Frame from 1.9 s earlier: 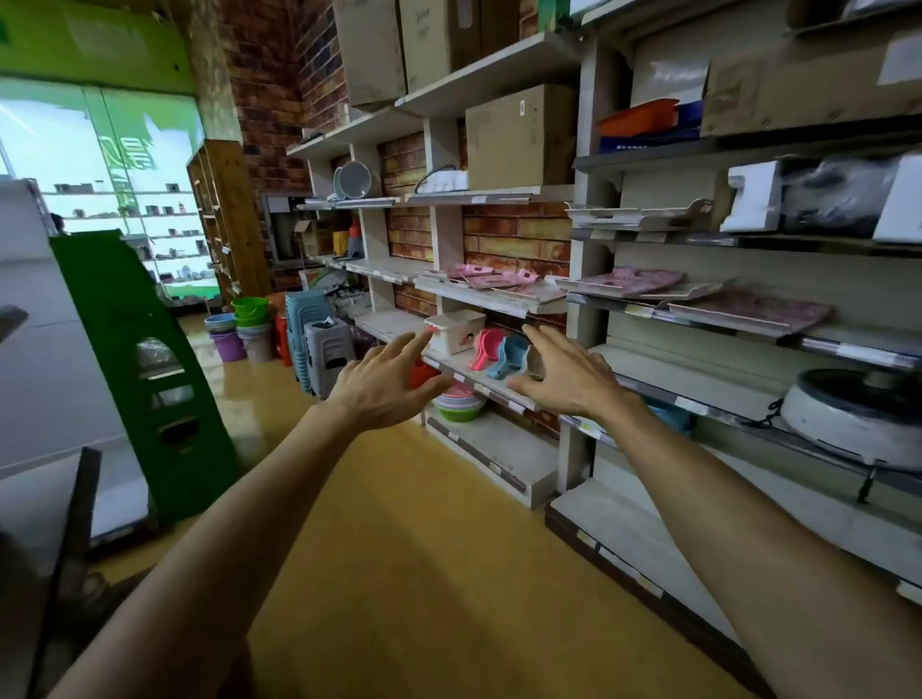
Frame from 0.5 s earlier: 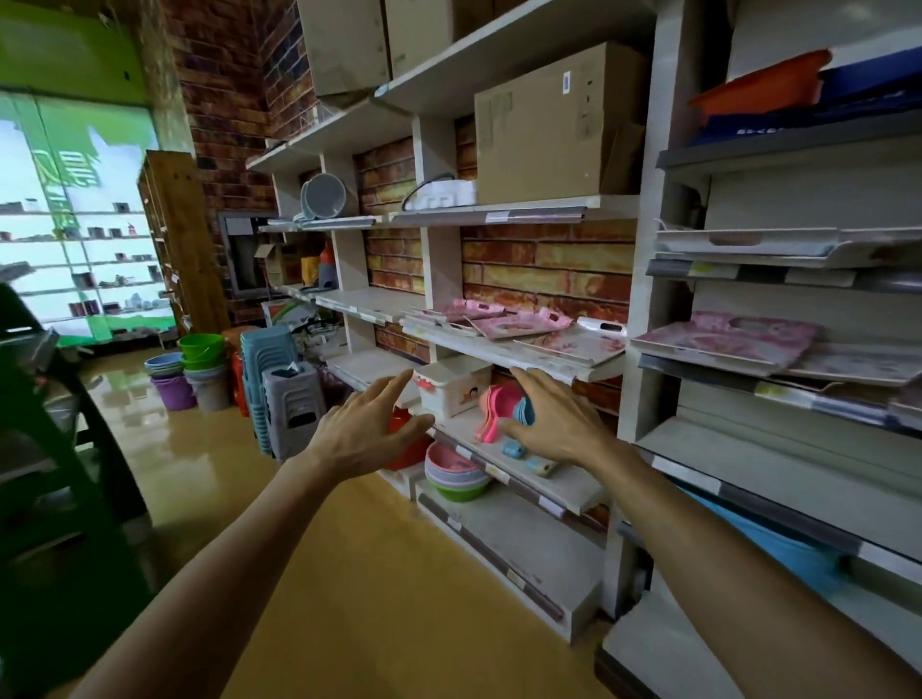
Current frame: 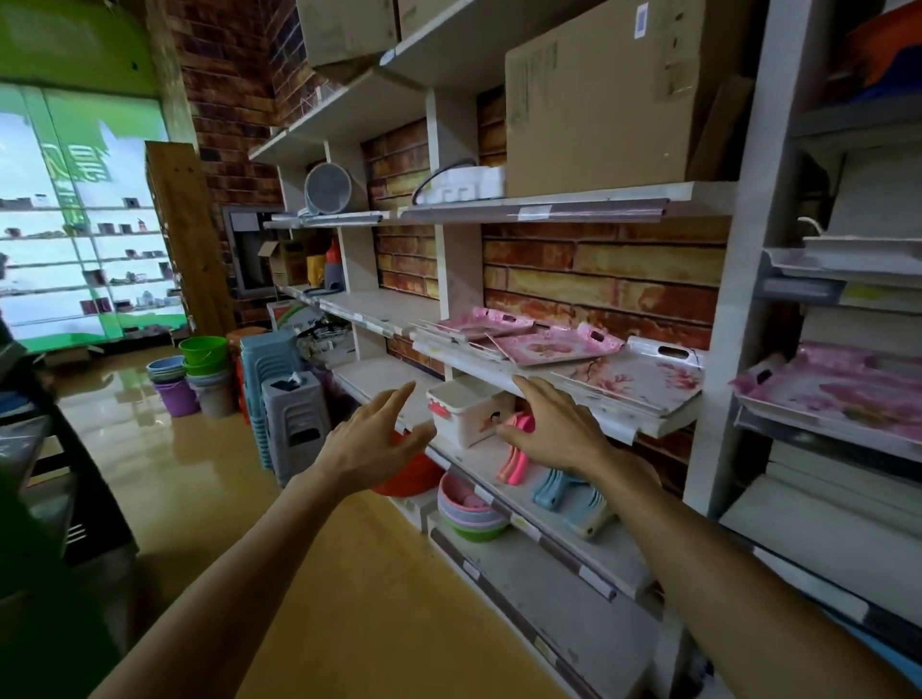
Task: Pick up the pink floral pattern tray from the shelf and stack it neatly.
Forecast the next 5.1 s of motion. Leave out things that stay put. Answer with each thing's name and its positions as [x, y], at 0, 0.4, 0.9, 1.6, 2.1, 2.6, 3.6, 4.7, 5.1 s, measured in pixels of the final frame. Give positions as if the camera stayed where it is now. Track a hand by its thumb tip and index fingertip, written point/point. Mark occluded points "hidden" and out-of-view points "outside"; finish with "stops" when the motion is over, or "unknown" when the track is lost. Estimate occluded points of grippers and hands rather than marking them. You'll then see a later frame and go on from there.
small pink floral tray: [480, 327] [480, 327] [480, 327] [480, 327] [480, 327] [464, 308] [465, 307] [469, 320] [468, 329]
left hand: [436, 423]/[417, 376] [412, 375]/[400, 344] [394, 331]/[392, 312] [412, 316]/[414, 303] [417, 302]/[418, 301] [410, 299]/[420, 302] [405, 297]/[419, 301] [430, 308]/[426, 312] [434, 318]/[430, 320]
right hand: [498, 424]/[516, 371] [461, 380]/[476, 345] [440, 343]/[451, 317] [448, 334]/[456, 322] [455, 330]/[451, 327] [447, 325]/[441, 324] [479, 302]/[481, 303] [481, 311]/[490, 311] [481, 322]/[492, 323]

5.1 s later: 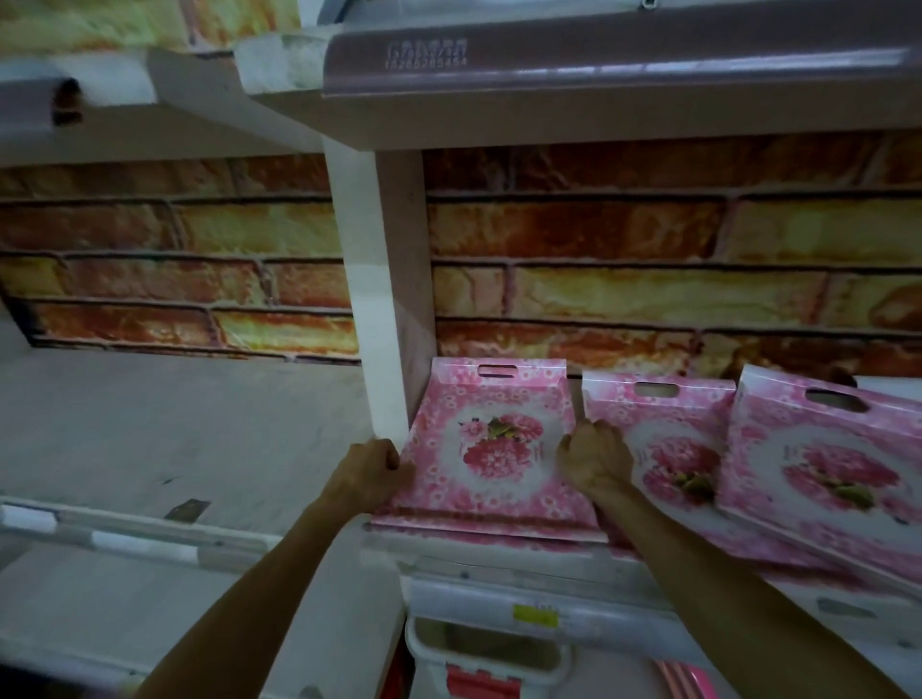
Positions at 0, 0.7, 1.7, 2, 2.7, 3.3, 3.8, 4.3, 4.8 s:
small pink floral tray: [497, 450] [495, 454] [517, 452] [517, 452] [517, 452] [517, 452] hidden hidden hidden
small pink floral tray: [843, 480] [843, 480] [848, 490] [843, 486] [821, 416] [668, 388] [525, 390] [492, 432] [488, 448]
left hand: [412, 463]/[397, 471] [435, 438]/[420, 430] [770, 479]/[758, 492] [765, 456]/[756, 459] [736, 407]/[735, 406] [584, 388]/[583, 387] [443, 392]/[433, 398] [413, 434]/[400, 445] [414, 445]/[399, 451]
right hand: [568, 435]/[583, 425] [574, 409]/[587, 394] outside/[915, 381] outside outside [791, 330]/[778, 322] [604, 372]/[613, 359] [567, 417]/[584, 384] [562, 430]/[572, 427]

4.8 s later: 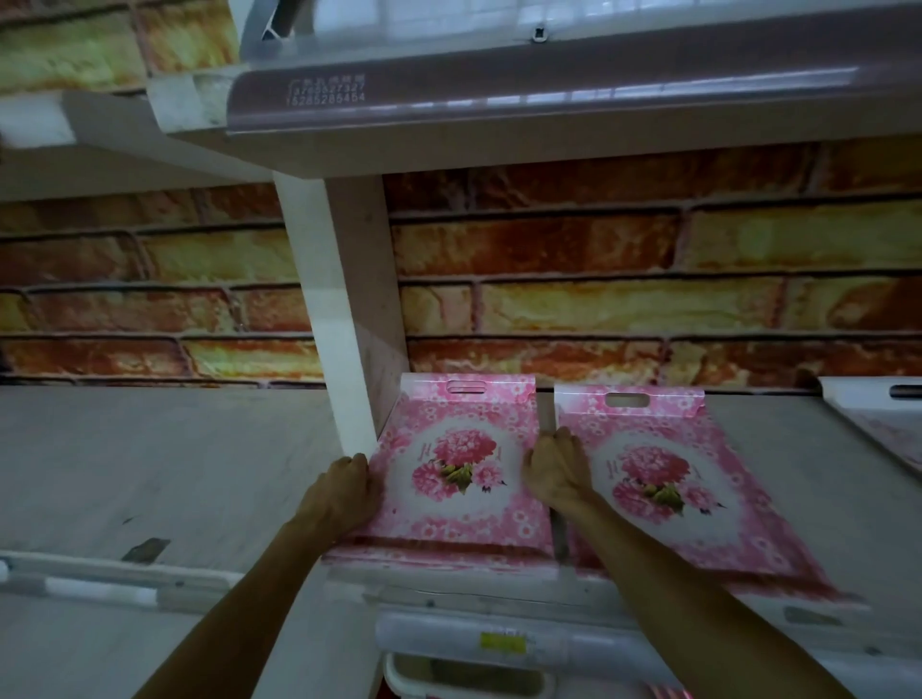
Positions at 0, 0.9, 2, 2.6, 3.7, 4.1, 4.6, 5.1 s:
small pink floral tray: [655, 483] [655, 483] [686, 434] [680, 399] [458, 430] [457, 457] stops
left hand: [380, 469]/[367, 476] [540, 459]/[545, 459] [597, 443]/[590, 446] [574, 386]/[581, 384] [376, 431]/[373, 420] [378, 452]/[376, 447] [382, 461]/[381, 455] [395, 468]/[393, 443]
right hand: [531, 446]/[542, 442] [713, 431]/[706, 422] [781, 404]/[792, 423] [808, 399]/[795, 414] [542, 432]/[547, 444] [541, 453]/[545, 461] [541, 466]/[543, 462] [557, 444]/[568, 449]

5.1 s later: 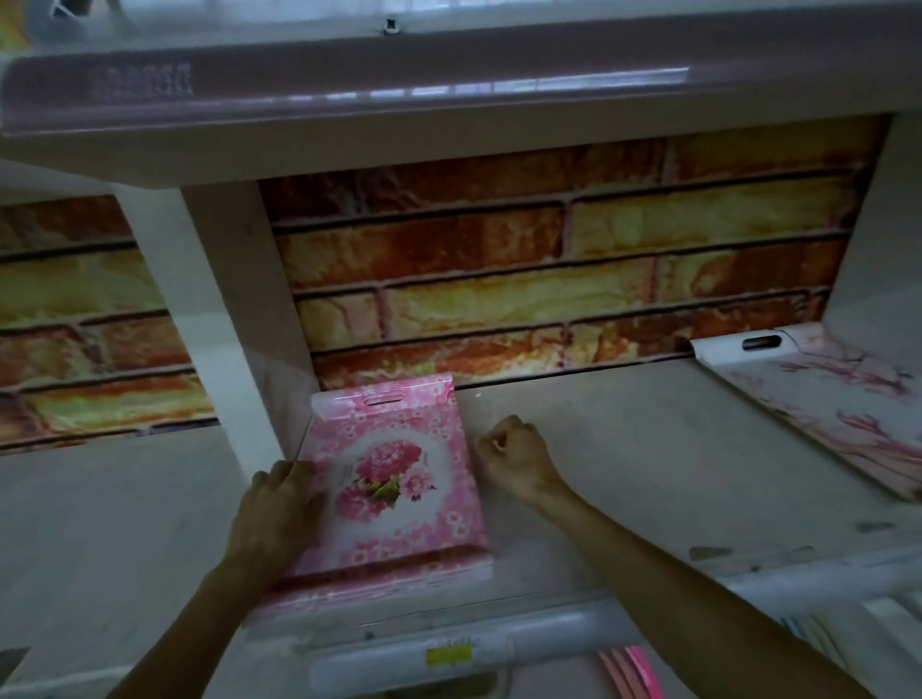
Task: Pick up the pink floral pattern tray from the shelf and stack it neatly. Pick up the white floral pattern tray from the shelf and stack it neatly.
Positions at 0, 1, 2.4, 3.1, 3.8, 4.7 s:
white tray with pink magnolia branches: [836, 404] [836, 404] [794, 418] [688, 415] [652, 455] [705, 445]
left hand: [313, 498]/[308, 471] [748, 437]/[751, 434] [790, 391]/[797, 403] [650, 412]/[648, 406] [575, 461]/[571, 474] [584, 451]/[585, 449]
right hand: [479, 440]/[490, 443] [887, 307]/[890, 313] outside [794, 358]/[789, 366] [734, 407]/[737, 429] [738, 398]/[736, 405]

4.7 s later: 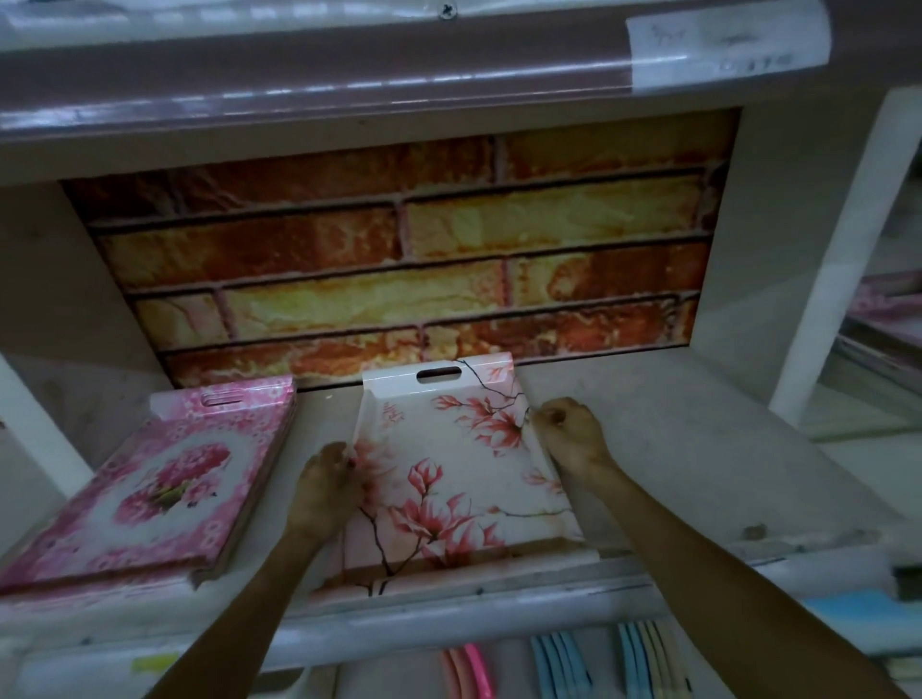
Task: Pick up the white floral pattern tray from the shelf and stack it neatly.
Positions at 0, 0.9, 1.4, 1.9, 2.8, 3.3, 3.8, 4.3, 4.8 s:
large pink peony tray: [890, 306] [890, 306] [890, 306] [890, 306] outside outside outside [848, 549] [585, 476]
left hand: [359, 465]/[364, 461] [616, 346]/[632, 346] [788, 345]/[816, 342] outside outside outside outside [822, 489]/[854, 495] [513, 435]/[525, 424]
right hand: [535, 413]/[537, 419] [794, 395]/[783, 402] outside outside outside outside outside outside [731, 377]/[695, 398]

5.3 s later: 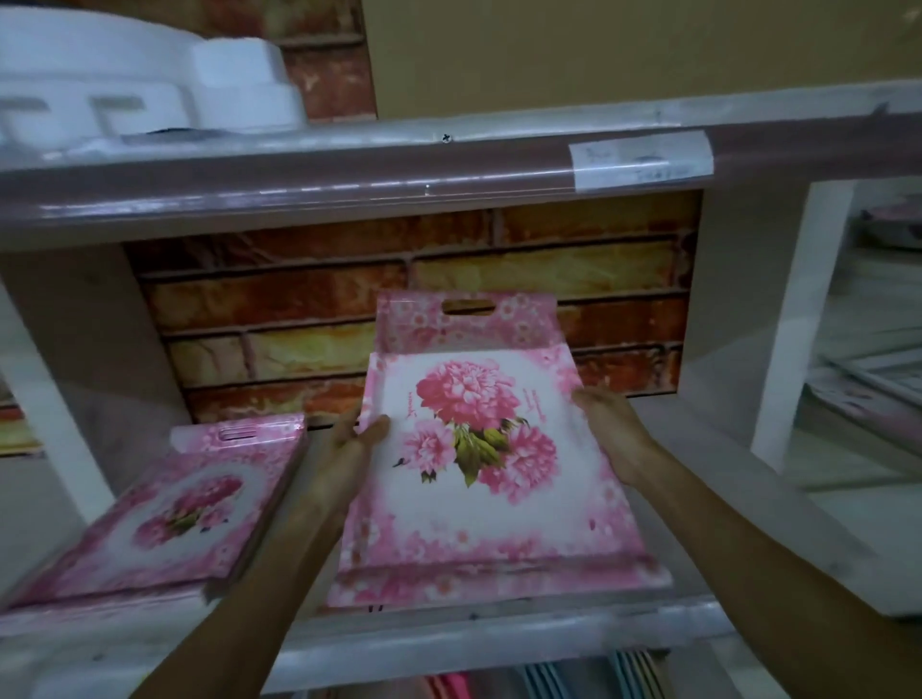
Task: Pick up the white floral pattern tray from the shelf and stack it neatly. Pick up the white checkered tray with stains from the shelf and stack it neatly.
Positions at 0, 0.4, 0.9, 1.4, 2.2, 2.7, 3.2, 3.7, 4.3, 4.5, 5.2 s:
large pink peony tray: [475, 437] [450, 432] [450, 478] [449, 496] [443, 431] [443, 431] [443, 431] hidden hidden hidden hidden
left hand: [387, 420]/[387, 398] [364, 420]/[366, 410] [366, 472]/[371, 457] [362, 489]/[369, 483] [449, 411]/[457, 400] [689, 370]/[708, 361] outside outside outside outside unknown
right hand: [571, 392]/[560, 398] [544, 442]/[534, 430] [538, 481]/[526, 471] [539, 493]/[529, 494] [631, 416]/[623, 414] outside outside outside outside outside outside

